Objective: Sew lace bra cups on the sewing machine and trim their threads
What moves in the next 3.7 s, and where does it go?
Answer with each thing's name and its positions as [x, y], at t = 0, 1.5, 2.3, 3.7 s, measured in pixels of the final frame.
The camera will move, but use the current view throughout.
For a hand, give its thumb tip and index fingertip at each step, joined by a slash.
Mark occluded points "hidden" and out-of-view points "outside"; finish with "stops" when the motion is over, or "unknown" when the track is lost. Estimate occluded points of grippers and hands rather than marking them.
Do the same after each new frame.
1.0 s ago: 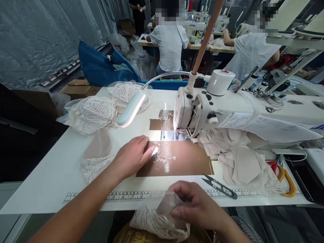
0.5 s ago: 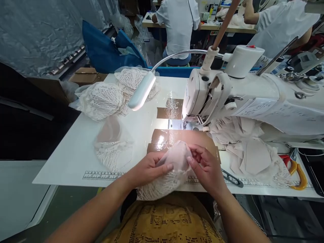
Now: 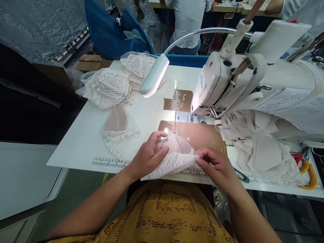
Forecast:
white lace bra cup: [173, 159] [174, 170] [178, 159] [174, 175]
left hand: [168, 148]/[169, 142] [171, 178]/[169, 179] [163, 188]/[163, 193] [178, 160]/[175, 163]
right hand: [195, 160]/[197, 164] [186, 164]/[185, 167] [193, 151]/[194, 153] [179, 158]/[181, 162]

